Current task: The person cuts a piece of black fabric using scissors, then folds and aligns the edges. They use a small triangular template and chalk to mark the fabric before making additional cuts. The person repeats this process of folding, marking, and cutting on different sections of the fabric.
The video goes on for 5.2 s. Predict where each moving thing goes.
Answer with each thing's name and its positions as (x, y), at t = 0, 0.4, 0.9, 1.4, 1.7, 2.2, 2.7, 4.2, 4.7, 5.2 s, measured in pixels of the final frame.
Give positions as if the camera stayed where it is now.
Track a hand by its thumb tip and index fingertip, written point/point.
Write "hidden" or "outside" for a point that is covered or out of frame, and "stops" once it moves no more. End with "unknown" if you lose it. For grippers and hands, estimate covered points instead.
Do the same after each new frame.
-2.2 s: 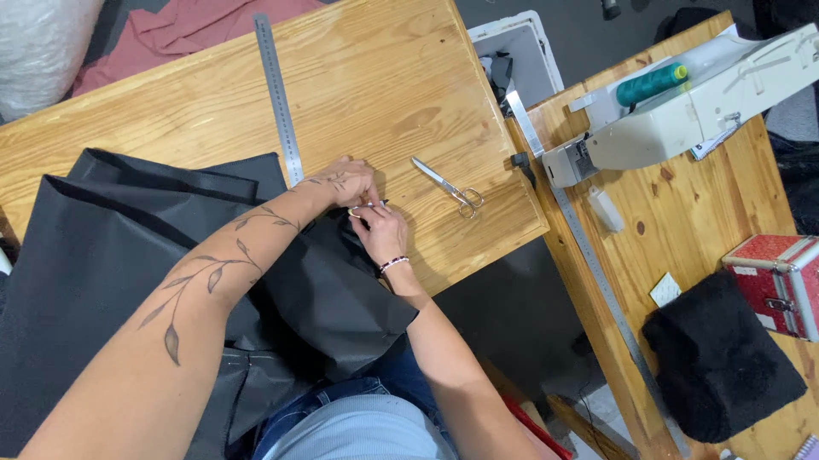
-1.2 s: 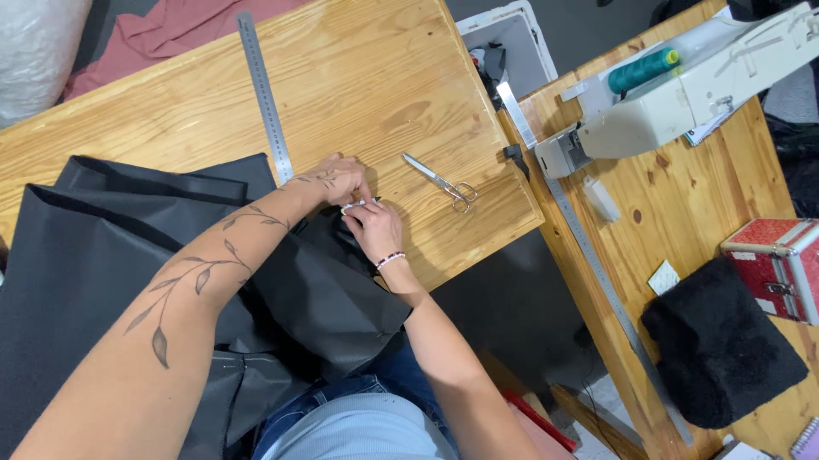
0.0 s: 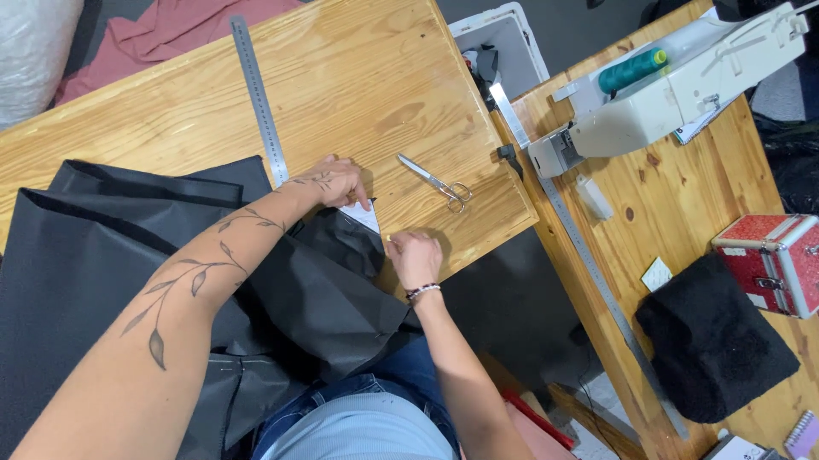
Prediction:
large black fabric: (192, 300) (169, 280) (163, 309) (180, 343) (187, 358) (193, 355) (189, 352) (195, 348) (195, 348) (198, 355)
metal scissors: (436, 184) (436, 184) (432, 183) (437, 221) (430, 230) (415, 218) (413, 212) (417, 217) (422, 218) (411, 219)
white triangular template: (365, 215) (390, 198) stops
small yellow chalk: (389, 238) (414, 226) (435, 222) stops
left hand: (352, 206)/(368, 206) (367, 171)/(362, 159) (372, 240)/(363, 228) (362, 234)/(364, 235) (353, 243)/(351, 239) (347, 235)/(347, 227) (343, 228)/(342, 217) (346, 222)/(351, 230) (349, 223)/(355, 231) (359, 227)/(362, 235)
right hand: (388, 245)/(390, 242) (416, 229)/(417, 226) (446, 206)/(455, 191) (439, 257)/(445, 230) (464, 263)/(439, 240) (446, 250)/(432, 227) (441, 244)/(435, 219) (431, 243)/(435, 221) (437, 242)/(437, 219) (429, 240)/(433, 216)

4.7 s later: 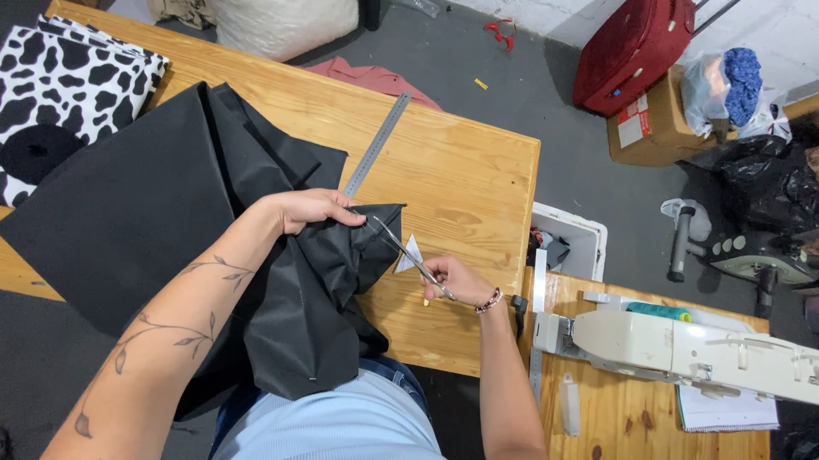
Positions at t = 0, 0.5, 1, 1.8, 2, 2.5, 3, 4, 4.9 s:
large black fabric: (198, 220) (196, 223) (198, 219) (195, 222) (193, 222) (198, 225) (205, 224) (236, 229) (188, 237)
metal scissors: (416, 262) (409, 256) (410, 258) (406, 257) (416, 264) (405, 257) (418, 232) (417, 239) (417, 239)
small black fabric triangle scrap: hidden hidden hidden (361, 204) (361, 204) (361, 204) (361, 204) (509, 218) hidden
left hand: (367, 223)/(366, 233) (371, 228)/(368, 238) (370, 230)/(369, 238) (368, 231)/(366, 242) (368, 232)/(365, 244) (373, 237)/(369, 246) (371, 230)/(368, 240) (346, 231)/(340, 219) (257, 284)/(238, 271)
right hand: (414, 299)/(427, 287) (409, 296)/(426, 283) (409, 294)/(428, 283) (407, 294)/(426, 283) (408, 297)/(428, 285) (401, 288)/(424, 278) (412, 256)/(428, 257) (479, 222)/(488, 221) (323, 204)/(338, 199)

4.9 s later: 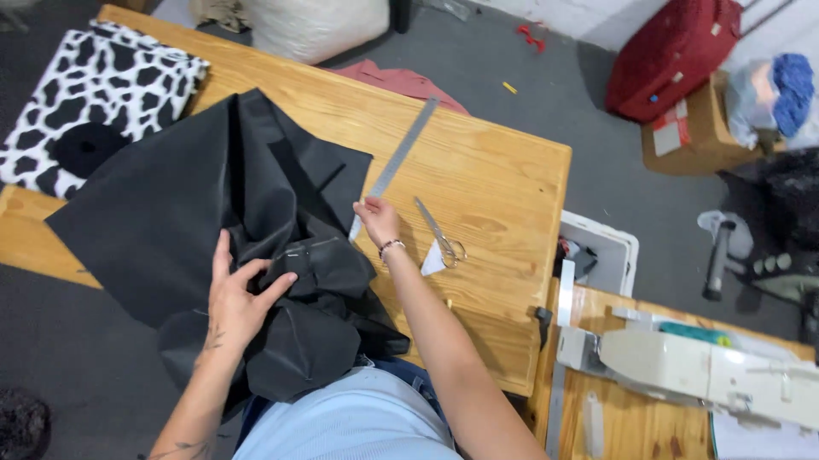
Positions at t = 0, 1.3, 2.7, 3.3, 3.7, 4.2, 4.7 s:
large black fabric: (230, 230) (259, 153) (247, 169) (209, 184) (207, 192) (216, 200) (214, 214)
left hand: (292, 278)/(274, 265) (157, 176)/(165, 142) (356, 236)/(344, 242) (289, 236)/(262, 220) (345, 287)/(345, 260) (380, 321)/(391, 312) (382, 316)/(347, 311)
right hand: (353, 203)/(367, 198) (357, 218)/(380, 143) (379, 223)/(380, 229) (407, 231)/(404, 246) (397, 282)/(402, 243) (393, 332)/(416, 329) (369, 361)/(403, 278)

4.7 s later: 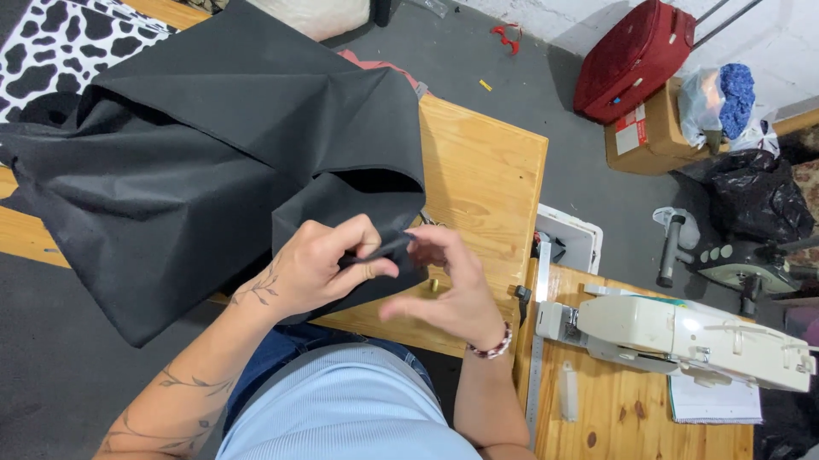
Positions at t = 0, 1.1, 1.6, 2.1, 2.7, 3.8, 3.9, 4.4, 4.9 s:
large black fabric: (230, 160) (235, 166) (238, 165) (248, 163) (244, 161) (252, 164) stops
left hand: (393, 266)/(358, 262) (369, 272)/(366, 263) (389, 285)/(400, 269) (397, 277)/(404, 271) (407, 276)/(410, 268) (407, 278)/(415, 267) (408, 275)/(416, 266) (411, 275)/(419, 265) (417, 270)/(429, 260)
right hand: (378, 311)/(411, 231) (417, 262)/(419, 271) (412, 290)/(439, 237) (430, 271)/(447, 256) (440, 265)/(449, 263) (442, 261)/(449, 258) (442, 260)/(449, 257) (448, 255)/(455, 252) (453, 257)/(462, 250)

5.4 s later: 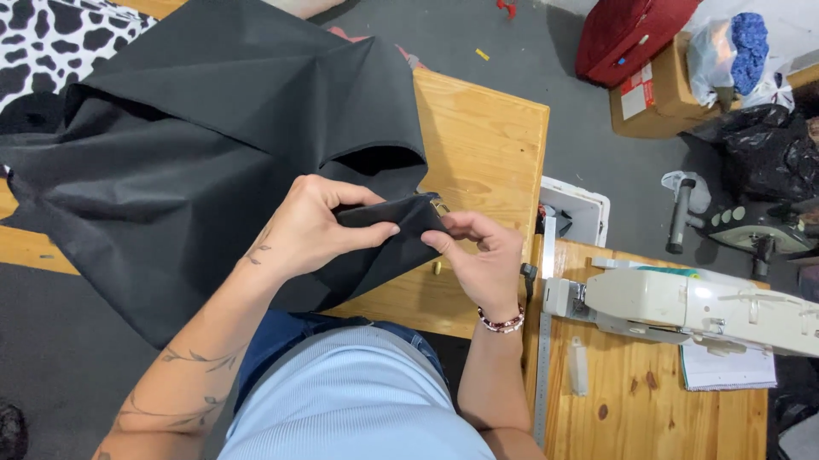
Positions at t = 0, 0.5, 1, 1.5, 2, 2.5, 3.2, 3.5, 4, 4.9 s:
large black fabric: (230, 153) (233, 157) (247, 156) (260, 136) (245, 146) (242, 150) stops
small sewing pin: hidden hidden hidden hidden hidden (412, 224) (404, 222) (404, 223) (398, 230) (390, 241)
left hand: (389, 230)/(397, 217) (395, 232)/(404, 219) (397, 249)/(411, 235) (366, 209)/(364, 194) (395, 228)/(396, 214) (395, 225)/(399, 211) (395, 222)/(398, 212) (393, 222)/(404, 212) (400, 231)/(406, 228) (395, 223)/(402, 223)
right hand: (421, 229)/(440, 216) (431, 229)/(443, 219) (428, 224)/(435, 212) (466, 209)/(474, 204) (457, 193)/(461, 195) (426, 229)/(416, 226) (413, 224)/(407, 221) (408, 230)/(413, 238) (408, 220)/(437, 274) (408, 232)/(444, 275)

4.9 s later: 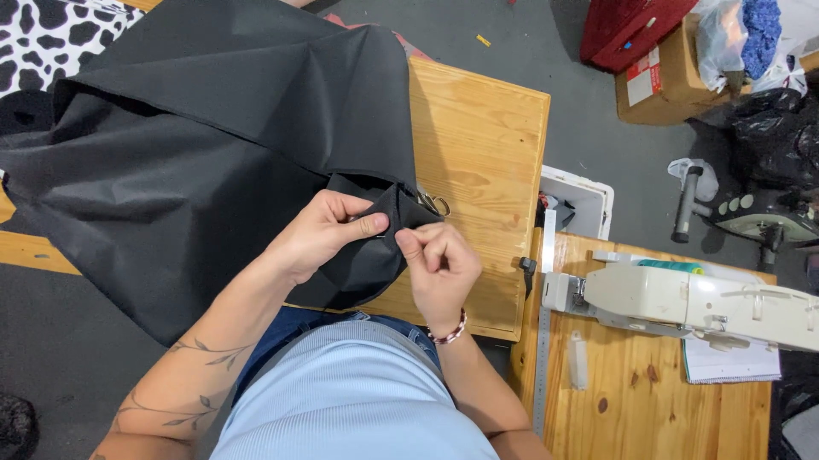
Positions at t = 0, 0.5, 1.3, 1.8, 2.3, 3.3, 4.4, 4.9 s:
large black fabric: (224, 153) (235, 148) (265, 132) (281, 138) (275, 138) (263, 138) (262, 133) (271, 136)
white triangular template: (422, 216) (422, 216) (422, 216) (422, 216) (422, 216) (417, 220) (404, 260) (411, 256)
small sewing pin: (383, 238) hidden hidden (402, 264) (402, 264) hidden hidden hidden
left hand: (387, 220)/(395, 219) (453, 279)/(447, 260) (418, 273)/(407, 260) (370, 233)/(351, 228) (371, 288)/(388, 270) (349, 291)/(388, 265) (366, 290)/(388, 265) (379, 283)/(400, 266)
right hand: (399, 229)/(436, 273) (438, 262)/(441, 265) (396, 297)/(384, 294) (374, 291)/(363, 301) (387, 295)/(378, 306) (415, 239)/(425, 234) (395, 285)/(398, 277) (395, 282)/(401, 269)

